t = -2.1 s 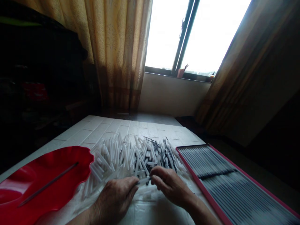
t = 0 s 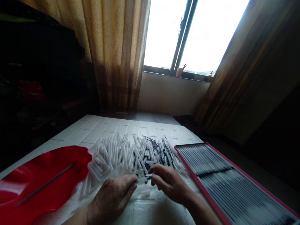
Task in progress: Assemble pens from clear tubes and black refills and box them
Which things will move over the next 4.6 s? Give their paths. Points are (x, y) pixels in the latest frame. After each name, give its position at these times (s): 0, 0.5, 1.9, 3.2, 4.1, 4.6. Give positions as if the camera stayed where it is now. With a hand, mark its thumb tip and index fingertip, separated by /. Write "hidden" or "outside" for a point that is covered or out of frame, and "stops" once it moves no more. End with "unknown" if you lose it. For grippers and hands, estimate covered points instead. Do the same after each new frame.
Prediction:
clear pen barrel with black refill: (143, 179) (143, 175) (141, 176) (143, 184) (147, 197) (147, 197)
left hand: (135, 186)/(139, 185) (133, 178)/(135, 178) (134, 181)/(137, 184) (136, 188)/(136, 194) (139, 202)/(139, 207) (139, 207)/(141, 207)
right hand: (151, 177)/(149, 181) (154, 172)/(157, 183) (156, 176)/(152, 176) (149, 179)/(151, 195) (156, 165)/(136, 179) (154, 168)/(134, 187)

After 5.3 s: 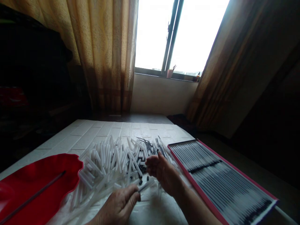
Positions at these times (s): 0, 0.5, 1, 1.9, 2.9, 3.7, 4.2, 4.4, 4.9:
clear pen barrel with black refill: (142, 187) (139, 180) (182, 169) (206, 187) hidden hidden hidden hidden hidden
clear pen tube: hidden hidden hidden hidden (134, 163) (134, 172) (125, 167) (123, 162) (120, 159)
left hand: (139, 193)/(137, 205) (138, 191)/(134, 202) (138, 199)/(137, 205) (137, 204)/(139, 206) (117, 170)/(118, 181) (122, 179)/(131, 174) (117, 171)/(121, 167) (115, 168)/(121, 163) (112, 166)/(117, 162)
right hand: (158, 152)/(147, 161) (142, 180)/(140, 180) (176, 151)/(172, 151) (199, 178)/(194, 175) (143, 168)/(144, 173) (142, 175)/(142, 178) (138, 159)/(135, 158) (135, 158)/(130, 157) (132, 152)/(131, 152)

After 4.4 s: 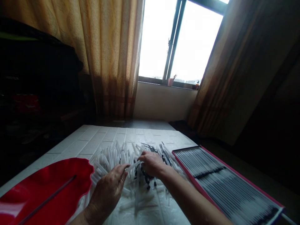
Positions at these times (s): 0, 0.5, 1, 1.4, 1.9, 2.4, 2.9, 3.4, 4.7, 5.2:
clear pen tube: (132, 167) (129, 164) (133, 169) (133, 171) (135, 171) (132, 171) (136, 175) (139, 178) (140, 180) (140, 181)
thin black pen refill: hidden (143, 157) (151, 165) (156, 156) (151, 159) (149, 172) (146, 177) hidden hidden hidden
left hand: (126, 172)/(130, 167) (122, 170)/(127, 166) (129, 176)/(130, 168) (130, 178)/(131, 169) (130, 178)/(132, 171) (130, 177)/(133, 171) (131, 180)/(134, 174) (131, 183)/(135, 178) (132, 186)/(136, 184) (133, 187)/(137, 185)
right hand: (142, 163)/(137, 162) (140, 157)/(138, 157) (154, 160)/(152, 154) (155, 156)/(151, 158) (150, 160)/(145, 163) (153, 180)/(150, 183) (153, 184)/(150, 185) (147, 178)/(148, 175) (148, 179)/(144, 177) (148, 176)/(149, 186)

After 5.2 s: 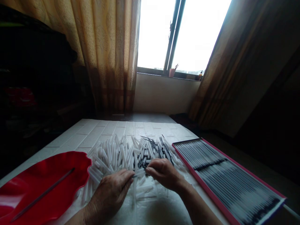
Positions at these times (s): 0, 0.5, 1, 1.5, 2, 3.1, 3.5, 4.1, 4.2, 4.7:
clear pen tube: (139, 173) (138, 172) (139, 173) (139, 172) (138, 173) (140, 176) (140, 174) (156, 163) (160, 160) (158, 162)
left hand: (131, 179)/(135, 177) (131, 179)/(135, 176) (131, 179)/(135, 177) (131, 179)/(135, 177) (131, 179)/(136, 177) (135, 181)/(139, 179) (135, 177)/(133, 186) (136, 192)/(140, 184) (136, 195)/(141, 191) (137, 183)/(139, 177)
right hand: (146, 168)/(148, 177) (147, 170)/(145, 169) (146, 167)/(150, 179) (146, 170)/(147, 177) (147, 174)/(146, 172) (145, 168)/(154, 182) (148, 164)/(155, 177) (162, 148)/(161, 153) (167, 145)/(166, 151) (167, 147)/(166, 152)

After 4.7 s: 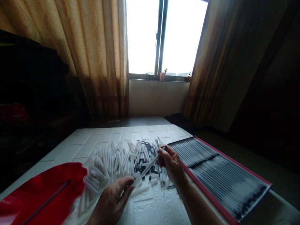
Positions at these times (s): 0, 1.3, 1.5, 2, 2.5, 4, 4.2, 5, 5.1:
clear pen tube: (151, 164) (143, 197) (145, 198) (153, 196) (149, 198) (143, 197) (145, 194) (143, 192) (143, 196)
left hand: (133, 188)/(134, 182) (139, 204)/(147, 201) (140, 204)/(146, 204) (144, 208)/(143, 208) (143, 210)/(142, 210) (145, 214)/(144, 214) unknown
right hand: (159, 149)/(159, 154) (148, 166)/(140, 176) (147, 167)/(140, 179) (153, 172)/(159, 194) (149, 170)/(155, 190) (134, 179)/(144, 194) (134, 179)/(145, 193) (133, 178)/(146, 189) (135, 172)/(147, 188)

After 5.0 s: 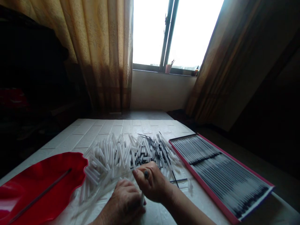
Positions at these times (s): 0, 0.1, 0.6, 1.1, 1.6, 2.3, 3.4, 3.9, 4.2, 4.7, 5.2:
clear pen tube: (144, 187) (144, 191) (148, 183) (147, 177) (142, 170) (147, 172) (221, 184) (216, 184) (217, 184) (213, 183) hidden
empty clear pen tube: hidden hidden (154, 200) (154, 200) (154, 200) (154, 200) (154, 200) (154, 200) (154, 200) (164, 213) (154, 183)
right hand: (134, 172)/(147, 184) (137, 167)/(148, 183) (164, 153)/(160, 170) (165, 154)/(158, 169) (158, 163)/(153, 168) (169, 170)/(162, 166) (232, 186)/(228, 185) (229, 190)/(225, 189) (226, 190)/(221, 190) (218, 186)/(211, 183) (164, 180)/(157, 172)

